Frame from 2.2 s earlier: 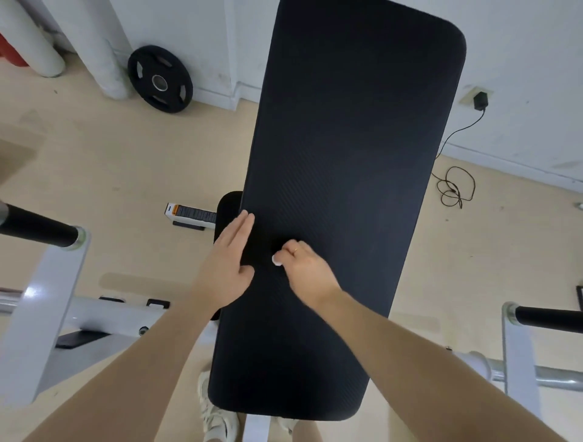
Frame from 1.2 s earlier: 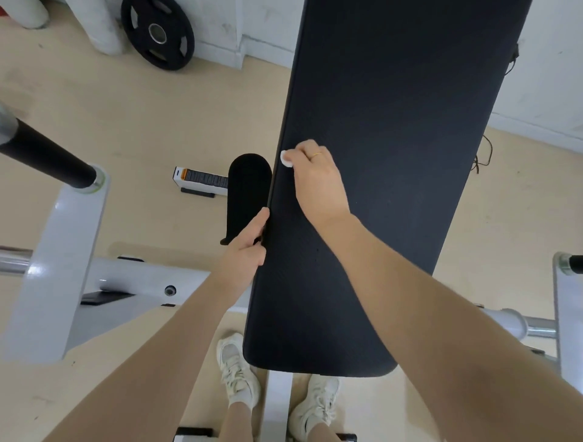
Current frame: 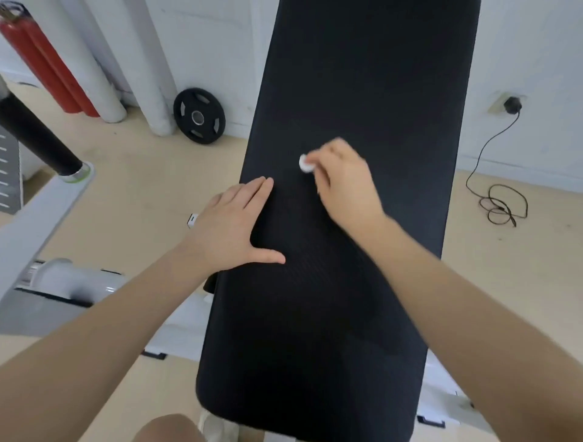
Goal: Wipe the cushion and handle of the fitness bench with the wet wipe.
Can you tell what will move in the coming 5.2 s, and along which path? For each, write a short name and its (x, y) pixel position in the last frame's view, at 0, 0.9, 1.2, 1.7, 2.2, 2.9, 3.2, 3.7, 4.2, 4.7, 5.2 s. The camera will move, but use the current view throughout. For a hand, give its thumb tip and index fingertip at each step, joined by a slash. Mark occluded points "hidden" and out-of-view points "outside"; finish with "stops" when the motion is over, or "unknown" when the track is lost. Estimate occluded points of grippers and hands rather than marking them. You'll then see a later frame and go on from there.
white wet wipe: (305, 164) (303, 227) (328, 223) (316, 311) (360, 320) (396, 342) (424, 246) (384, 411) (359, 415) (352, 353) (348, 309)
left hand: (286, 258)/(269, 176) (298, 258)/(283, 186) (306, 292)/(286, 213) (311, 299)/(286, 221) (346, 332)/(328, 252) (358, 337)/(339, 256) (359, 348)/(339, 280) (335, 411)/(323, 327) (313, 409)/(281, 331) stops
right hand: (323, 164)/(311, 164) (320, 229)/(306, 231) (343, 229)/(330, 226) (336, 312)/(319, 312) (371, 324)/(359, 319) (410, 342)/(394, 338) (443, 252)/(427, 248) (398, 407)/(384, 407) (376, 421)/(360, 412) (364, 360)/(353, 348) (367, 313)/(350, 300)

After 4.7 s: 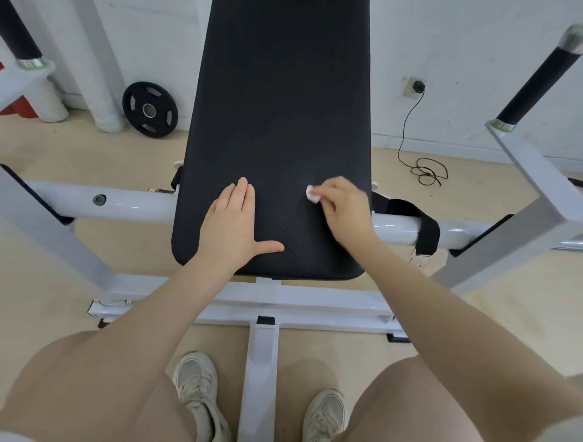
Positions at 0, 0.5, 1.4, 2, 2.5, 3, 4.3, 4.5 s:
white wet wipe: (312, 193) (304, 158) (264, 217) (246, 184) (240, 151) (227, 138) (250, 252) (254, 272)
left hand: (284, 243)/(250, 178) (284, 241)/(249, 175) (249, 244)/(225, 176) (225, 231)/(213, 172) (193, 209)/(191, 167) (166, 195)/(178, 164) (174, 233)/(176, 196) (187, 259)/(192, 215)
right hand: (322, 191)/(313, 195) (319, 155)/(305, 152) (275, 213)/(268, 219) (261, 181)/(249, 183) (250, 153)/(241, 152) (238, 139)/(228, 139) unknown

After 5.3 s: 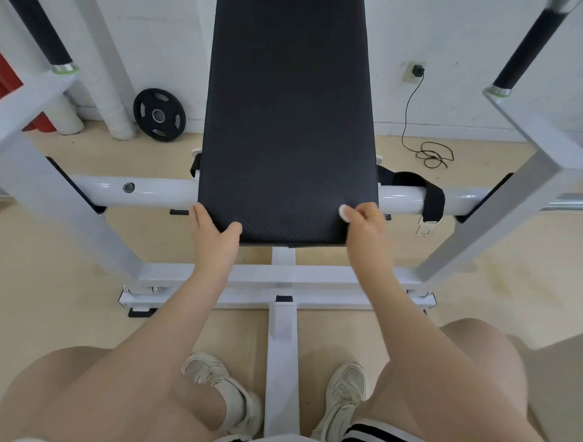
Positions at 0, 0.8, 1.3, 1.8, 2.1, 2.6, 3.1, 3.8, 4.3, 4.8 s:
white wet wipe: (344, 212) (196, 102) (199, 92) (201, 83) hidden hidden hidden outside outside outside
left hand: (236, 225)/(210, 202) (187, 159)/(200, 136) (196, 152)/(204, 138) (199, 127)/(206, 119) (210, 102)/(208, 96) (220, 72)/(206, 82) (224, 9)/(216, 14) outside outside outside
right hand: (339, 212)/(344, 223) (207, 91)/(195, 100) (200, 108)/(202, 123) (197, 92)/(215, 106) (203, 50)/(219, 65) (212, 42)/(226, 54) outside outside outside outside

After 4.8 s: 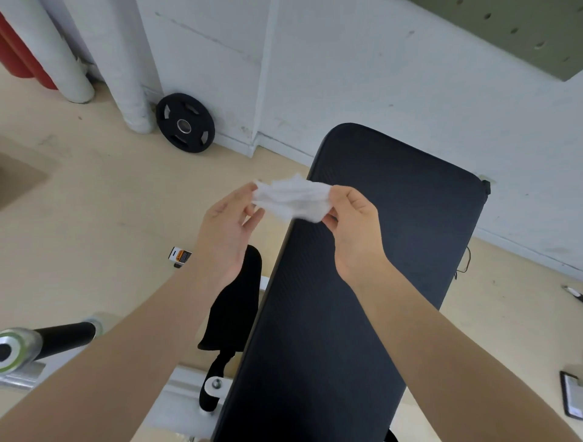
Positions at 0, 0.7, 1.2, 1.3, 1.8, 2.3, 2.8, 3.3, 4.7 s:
white wet wipe: (292, 199) (291, 187) (365, 103) (352, 121) (371, 129) (401, 141) (439, 156) (479, 226) (455, 269)
left hand: (254, 190)/(265, 193) (280, 186)/(294, 185) (320, 148)/(317, 123) (346, 158)/(334, 116) (345, 167)/(344, 119) (337, 151)/(344, 118) (405, 150)/(412, 116) (456, 228)/(467, 169) (442, 275)/(483, 221)
right hand: (329, 192)/(318, 195) (282, 208)/(288, 172) (376, 119)/(365, 113) (357, 122)/(355, 132) (359, 139)/(369, 134) (399, 143)/(403, 146) (435, 165)/(439, 156) (471, 239)/(475, 256) (445, 277)/(444, 260)

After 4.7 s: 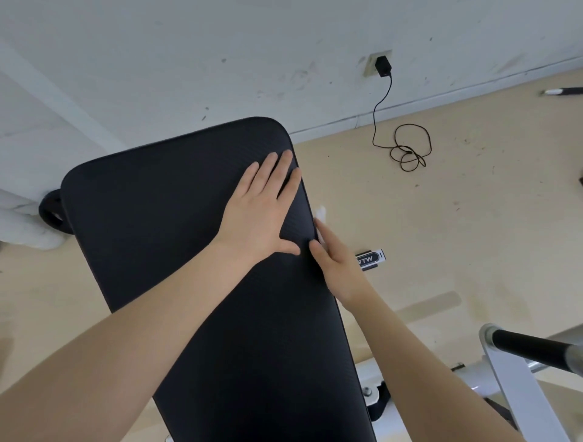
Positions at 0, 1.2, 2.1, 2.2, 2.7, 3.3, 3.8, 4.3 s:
white wet wipe: (321, 220) (382, 430) outside outside outside outside outside outside
left hand: (302, 242)/(298, 160) (350, 431)/(360, 379) outside outside outside outside outside outside
right hand: (310, 239)/(310, 216) outside/(375, 433) outside outside outside outside outside outside

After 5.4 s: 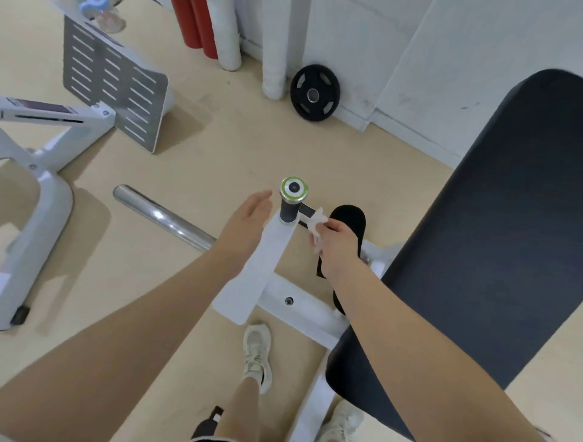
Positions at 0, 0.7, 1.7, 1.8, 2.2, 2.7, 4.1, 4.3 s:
white wet wipe: (316, 221) (304, 220) (299, 169) (308, 180) (282, 217) (416, 259) outside outside
left hand: (269, 199)/(277, 191) (292, 187)/(295, 191) (268, 183)/(280, 188) (270, 186)/(286, 191) (248, 191)/(265, 197) (384, 203)/(403, 205) outside outside
right hand: (316, 227)/(316, 220) (300, 210)/(298, 207) (296, 164)/(284, 153) (313, 183)/(304, 171) (274, 225)/(279, 211) (411, 270)/(416, 253) outside outside

